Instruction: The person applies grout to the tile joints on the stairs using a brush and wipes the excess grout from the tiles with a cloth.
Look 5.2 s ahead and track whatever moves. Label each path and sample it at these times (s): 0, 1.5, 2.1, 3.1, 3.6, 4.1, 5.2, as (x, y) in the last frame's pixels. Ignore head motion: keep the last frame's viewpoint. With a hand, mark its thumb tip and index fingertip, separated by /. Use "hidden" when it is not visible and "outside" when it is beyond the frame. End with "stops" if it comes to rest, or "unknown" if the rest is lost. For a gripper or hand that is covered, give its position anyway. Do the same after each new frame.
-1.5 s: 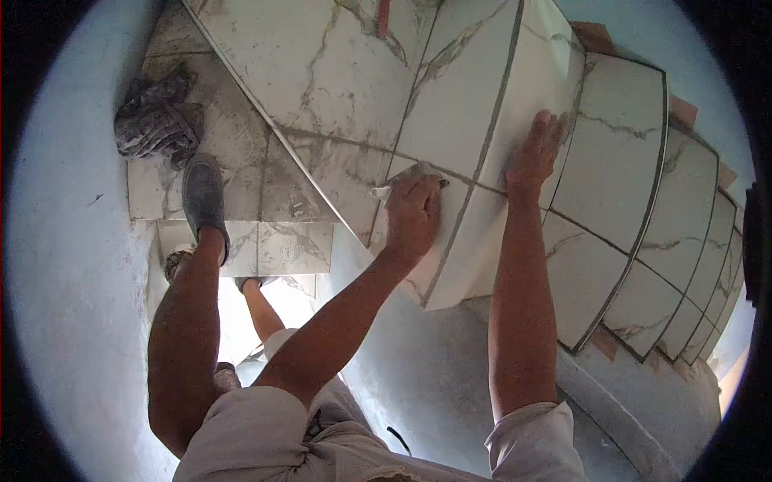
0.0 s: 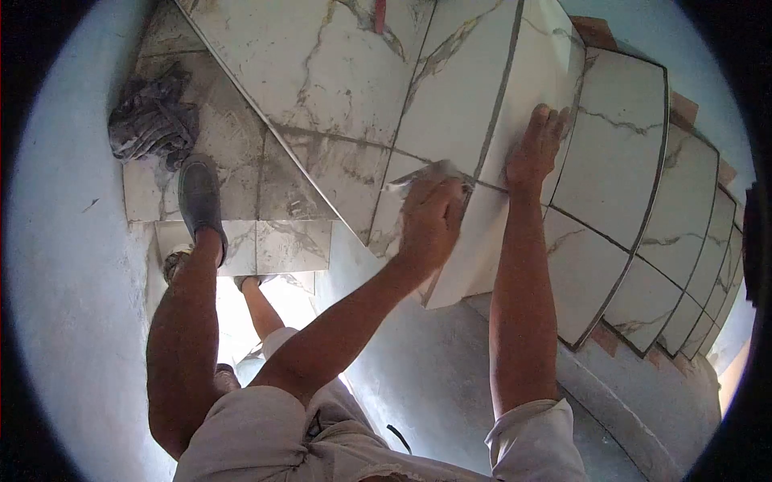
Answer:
small pale crumpled scrap: (425, 176) (400, 168) (400, 169) (427, 173) (375, 185) hidden hidden
left hand: (451, 189)/(450, 177) (440, 182)/(424, 160) (453, 200)/(428, 162) (495, 242)/(467, 165) (402, 189)/(393, 169) (418, 112)/(417, 93) unknown
right hand: (542, 104)/(565, 112) (535, 102)/(565, 110) (533, 102)/(564, 111) (531, 102)/(562, 109) (532, 101)/(563, 110) (529, 103)/(566, 112) (511, 67)/(549, 73)

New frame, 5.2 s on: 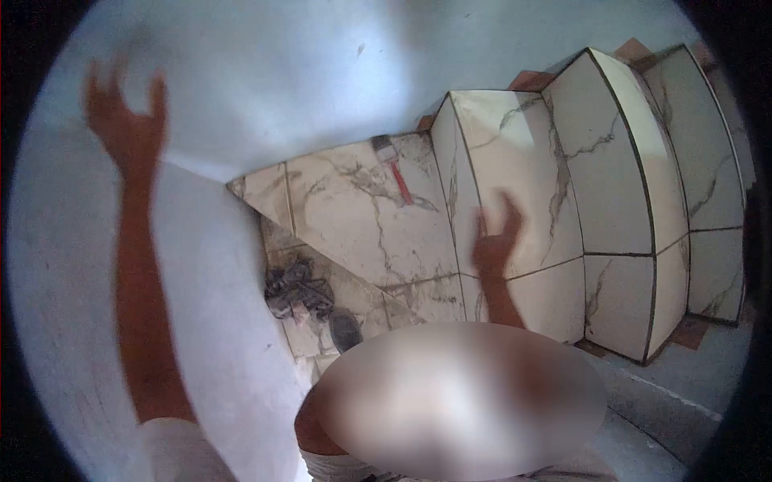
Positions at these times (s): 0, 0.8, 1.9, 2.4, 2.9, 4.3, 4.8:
red-handled paintbrush: (392, 164) (428, 180) (452, 309) hidden hidden hidden hidden
right hand: (466, 210)/(491, 190) (425, 192)/(427, 183) (450, 325)/(457, 309) unknown

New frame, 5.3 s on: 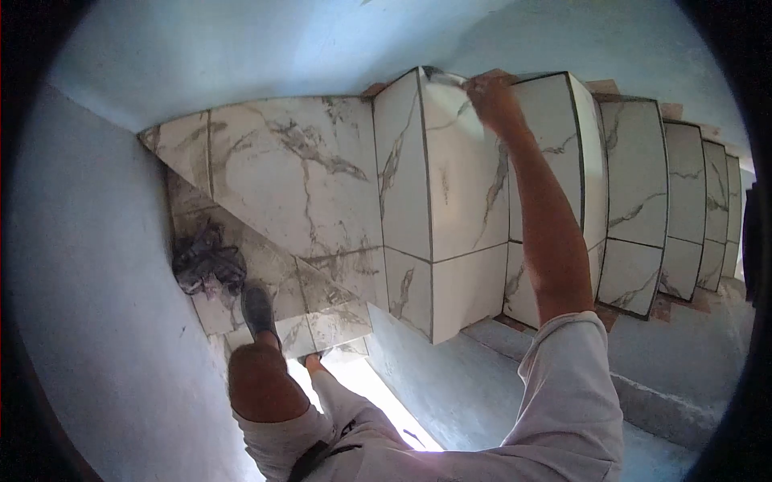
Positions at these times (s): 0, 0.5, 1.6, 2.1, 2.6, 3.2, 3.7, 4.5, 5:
red-handled paintbrush: hidden (462, 87) (374, 93) (372, 93) (370, 94) (391, 334) (291, 127) (178, 152) hidden

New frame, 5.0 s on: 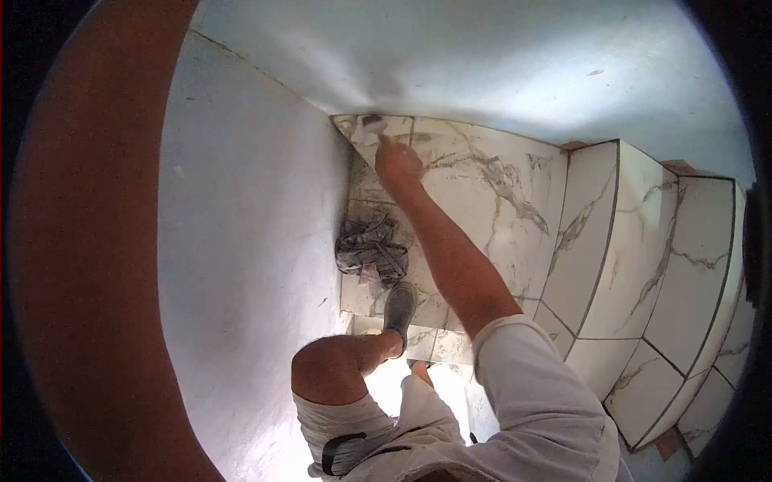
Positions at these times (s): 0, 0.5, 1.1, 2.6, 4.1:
dark grey cloth: (370, 248) (370, 248) (372, 268) (424, 156) (416, 213)

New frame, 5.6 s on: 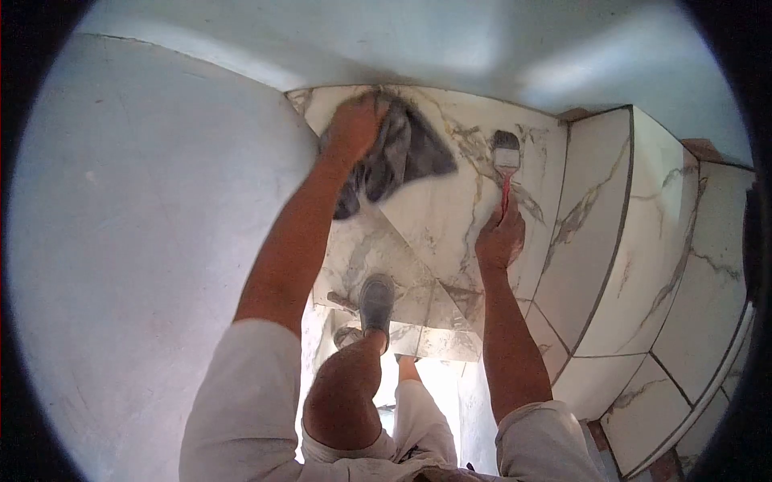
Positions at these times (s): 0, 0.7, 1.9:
red-handled paintbrush: (507, 170) (509, 170) (482, 179)
dark grey cloth: (388, 147) (377, 219) (360, 215)
left hand: (385, 112)/(371, 103) (371, 206)/(355, 186) (349, 176)/(335, 173)
right hand: (498, 205)/(513, 192) (498, 204)/(514, 191) (376, 185)/(379, 177)

